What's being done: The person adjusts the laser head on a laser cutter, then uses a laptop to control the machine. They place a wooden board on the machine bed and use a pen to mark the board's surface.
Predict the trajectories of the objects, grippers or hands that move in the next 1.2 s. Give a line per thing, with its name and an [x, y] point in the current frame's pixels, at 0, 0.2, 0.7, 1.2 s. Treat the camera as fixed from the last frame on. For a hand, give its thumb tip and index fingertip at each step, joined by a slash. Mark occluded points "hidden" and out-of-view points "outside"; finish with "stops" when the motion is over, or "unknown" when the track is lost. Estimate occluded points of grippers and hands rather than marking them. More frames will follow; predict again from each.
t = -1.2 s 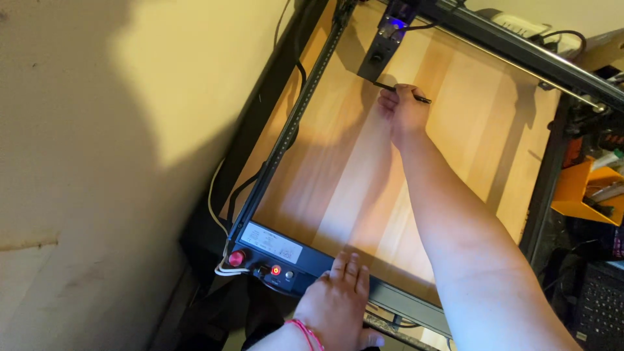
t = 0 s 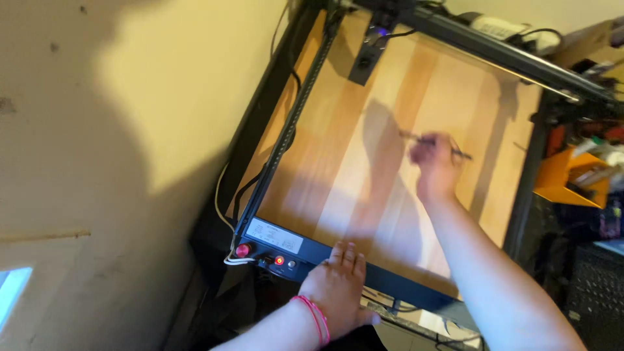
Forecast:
black pen: [436, 145] [522, 265] outside outside
left hand: [381, 321]/[363, 253] [376, 319]/[361, 253] [383, 320]/[376, 261] outside/[433, 311]
right hand: [437, 138]/[428, 140] [519, 246]/[501, 253] outside outside

